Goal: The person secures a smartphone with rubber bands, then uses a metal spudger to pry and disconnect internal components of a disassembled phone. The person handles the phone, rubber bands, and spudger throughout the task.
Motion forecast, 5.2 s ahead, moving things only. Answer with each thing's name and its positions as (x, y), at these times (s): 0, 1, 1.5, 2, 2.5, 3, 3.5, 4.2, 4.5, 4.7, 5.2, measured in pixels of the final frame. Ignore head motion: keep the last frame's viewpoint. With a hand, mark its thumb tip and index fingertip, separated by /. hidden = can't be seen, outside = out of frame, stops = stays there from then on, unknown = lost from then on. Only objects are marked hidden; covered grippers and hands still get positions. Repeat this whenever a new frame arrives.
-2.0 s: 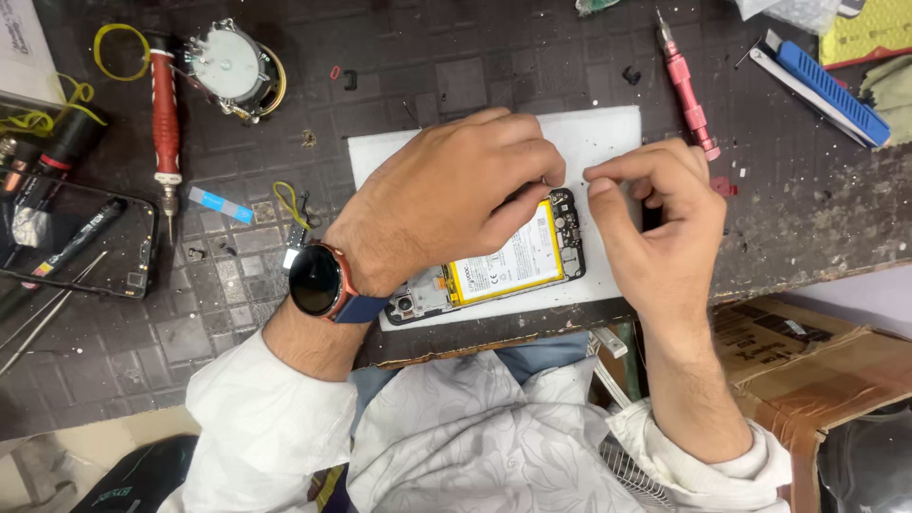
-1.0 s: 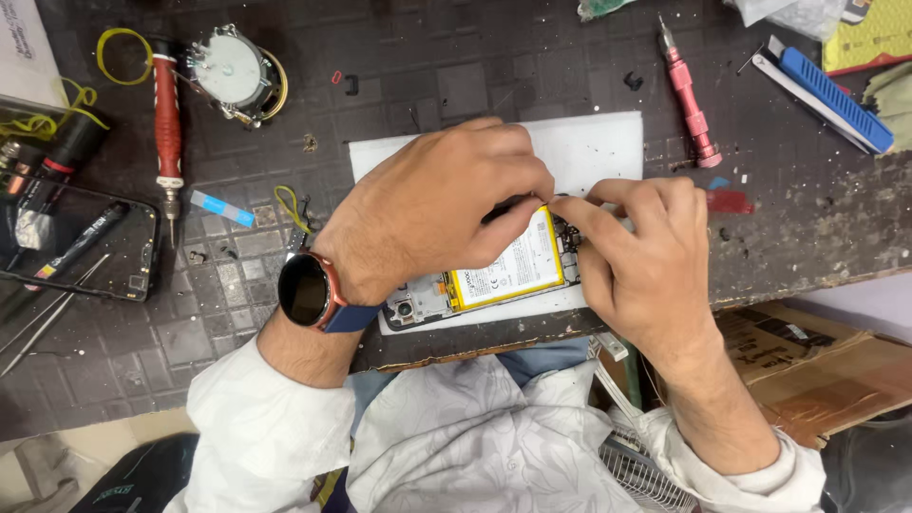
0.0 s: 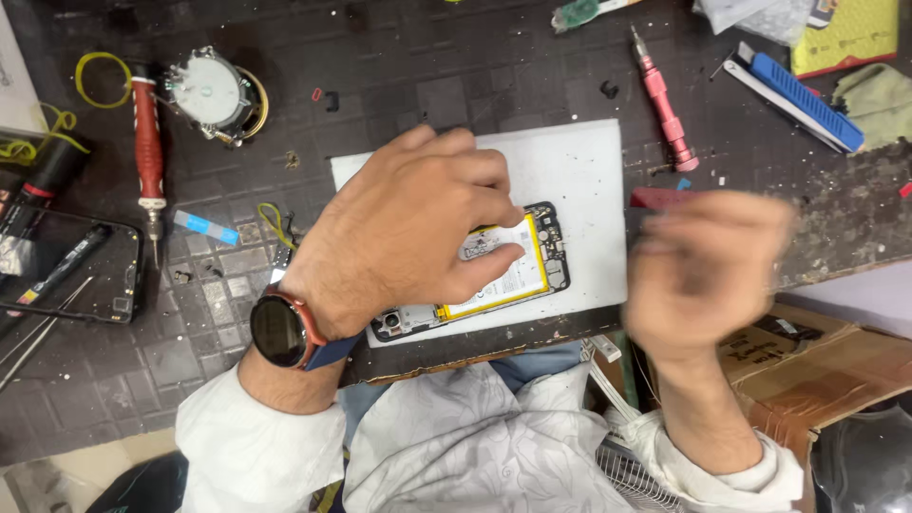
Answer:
long metal tweezers: (782, 105) (805, 206) (648, 178) (639, 177) (636, 178) (632, 178) (633, 178) (629, 179) (628, 182) (630, 179) (651, 173)
right hand: (669, 227)/(665, 219) (775, 215)/(770, 204) (585, 190)/(593, 181) (567, 191)/(585, 179) (565, 193)/(584, 180) (553, 192)/(576, 180) (554, 192)/(580, 180) (548, 193)/(576, 180) (541, 200)/(570, 185) (546, 198)/(571, 185) (567, 190)/(591, 179)

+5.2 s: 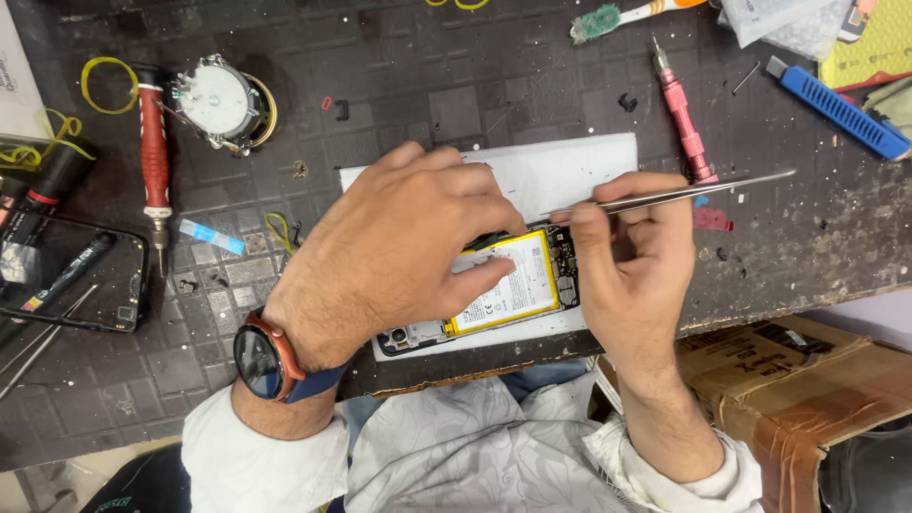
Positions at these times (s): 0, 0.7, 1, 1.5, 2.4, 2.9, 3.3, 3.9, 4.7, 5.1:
opened smartphone with yellow-edged battery: (477, 291) (474, 293) (479, 297) (491, 265) (504, 287) (574, 266) (540, 252) (536, 264) stops
long metal tweezers: (670, 194) (707, 189) (739, 188) (742, 185) (702, 309) (775, 272) (713, 225) (563, 342) (542, 328) (541, 320)
left hand: (506, 275)/(509, 234) (536, 324)/(514, 246) (546, 324)/(517, 261) (496, 220)/(490, 175) (458, 307)/(475, 260) (438, 419)/(406, 322) (447, 367)/(415, 316) (455, 358)/(468, 317) (437, 318)/(436, 296) (457, 315)/(441, 289)
right hand: (581, 207)/(607, 195) (633, 194)/(647, 180) (671, 188)/(673, 181) (686, 185)/(680, 179) (610, 337)/(660, 313) (667, 292)/(703, 271) (624, 250)/(669, 243) (544, 344)/(569, 331) (537, 327)/(528, 316) (536, 333)/(520, 321)

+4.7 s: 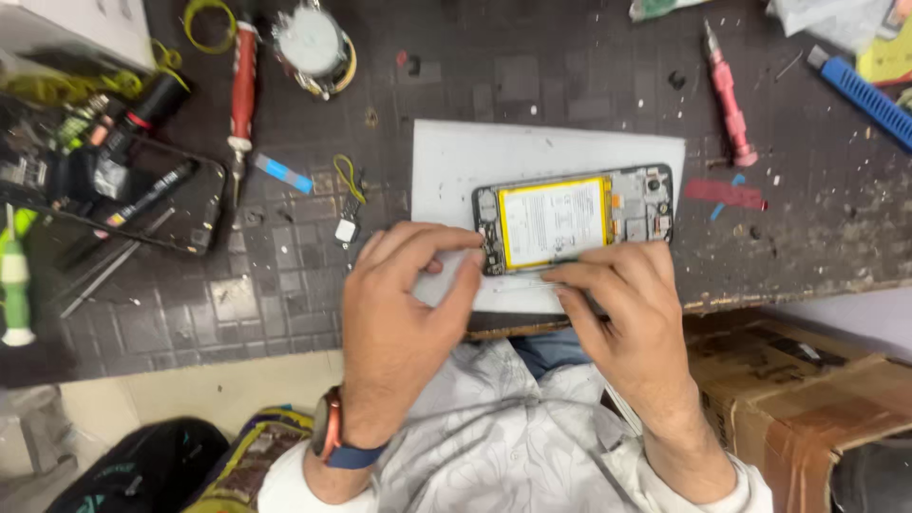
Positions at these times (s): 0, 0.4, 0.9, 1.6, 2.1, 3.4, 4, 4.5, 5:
long metal tweezers: (570, 286) (569, 280) (569, 281) (584, 287) (745, 382) (619, 316) stops
left hand: (474, 263)/(475, 242) (492, 263)/(479, 239) (494, 274)/(480, 236) (498, 274)/(490, 237) (500, 274)/(486, 238) stops
right hand: (564, 288)/(557, 273) (562, 294)/(549, 278) (556, 297)/(547, 283) (589, 279)/(571, 261) (687, 350)/(667, 310) (560, 291)/(576, 282) (558, 290)/(577, 283) (561, 292)/(586, 282) (569, 297)/(591, 285)

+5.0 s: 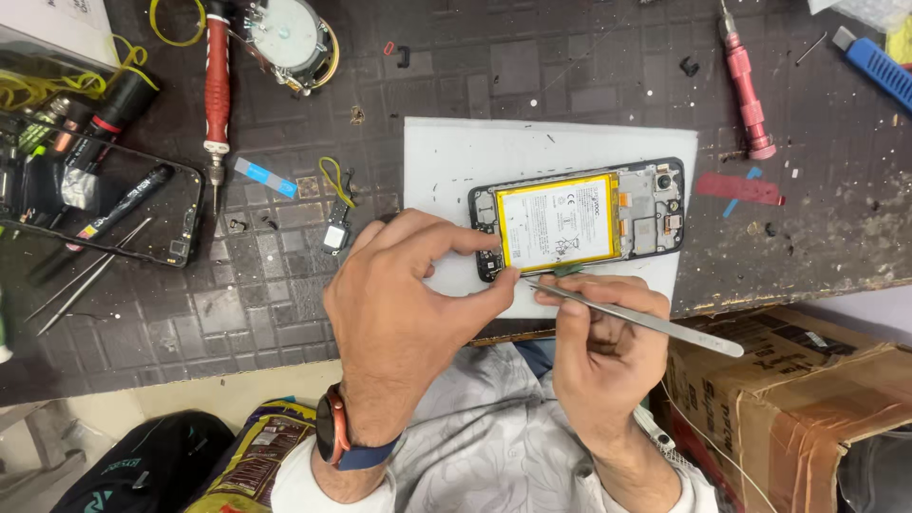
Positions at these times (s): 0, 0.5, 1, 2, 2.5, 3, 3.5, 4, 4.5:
long metal tweezers: (633, 316) (632, 316) (642, 310) (667, 299) (683, 312) (680, 308) (690, 280) (681, 300) (679, 305)
left hand: (505, 275)/(485, 246) (508, 273)/(485, 247) (512, 272)/(487, 244) (522, 272)/(481, 251) (521, 273)/(478, 255) (521, 271)/(482, 253) (543, 270)/(516, 223) stops
right hand: (574, 299)/(598, 287) (567, 296)/(590, 281) (577, 286)/(597, 278) (596, 278)/(603, 271) (622, 287)/(625, 279) (612, 281)/(619, 272) (611, 267)/(615, 258) (608, 276)/(612, 267) (607, 278)/(615, 269)

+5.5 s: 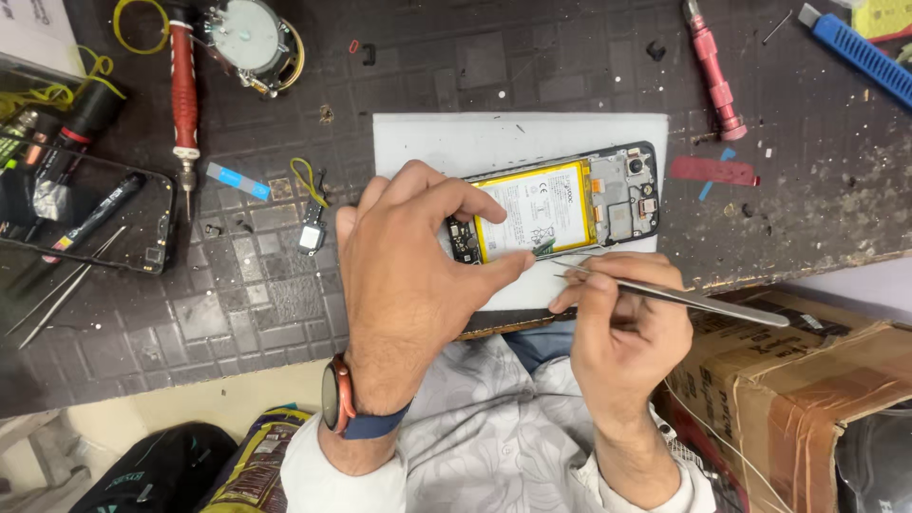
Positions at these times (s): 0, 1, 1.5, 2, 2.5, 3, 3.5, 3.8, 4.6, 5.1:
opened smartphone with yellow-edged battery: (551, 205) (554, 205) (553, 206) (555, 209) (566, 207) (572, 208) (568, 209) (568, 210) (561, 210) (568, 207)
long metal tweezers: (670, 294) (684, 283) (716, 274) (726, 272) (727, 275) (722, 269) (696, 287) (699, 284) (726, 273) (637, 311)
left hand: (524, 264)/(494, 224) (526, 263)/(495, 222) (528, 267)/(494, 221) (526, 270)/(495, 225) (533, 269)/(496, 231) (537, 270)/(499, 231) (536, 271)/(498, 233) (535, 268)/(498, 235) (530, 277)/(495, 230) (486, 284)/(494, 239)
right hand: (601, 273)/(605, 264) (604, 262)/(612, 254) (633, 255)/(641, 248) (642, 255)/(649, 248) (645, 257)/(655, 249) (650, 257)/(656, 251) (630, 267)/(638, 260) (633, 266)/(639, 258) (658, 261)/(660, 253) (582, 295)/(580, 278)

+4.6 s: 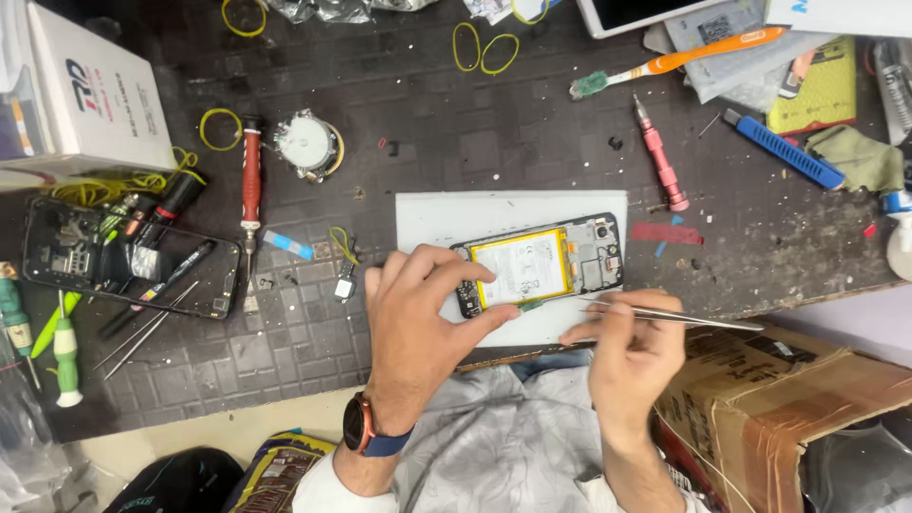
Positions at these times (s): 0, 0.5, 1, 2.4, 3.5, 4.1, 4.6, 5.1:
long metal tweezers: (673, 315) (601, 346) (585, 341) (561, 365) (565, 357) (542, 378) (561, 382) (561, 371)
left hand: (514, 318)/(485, 281) (478, 324)/(485, 288) (480, 325)/(482, 304) (480, 329)/(485, 302) (470, 321)/(480, 304) stops
right hand: (619, 305)/(621, 298) (558, 333)/(556, 319) (533, 326)/(537, 315) (512, 338)/(525, 331) (524, 331)/(529, 325) (503, 336)/(509, 332) (510, 331)/(518, 332) (511, 330)/(520, 327)

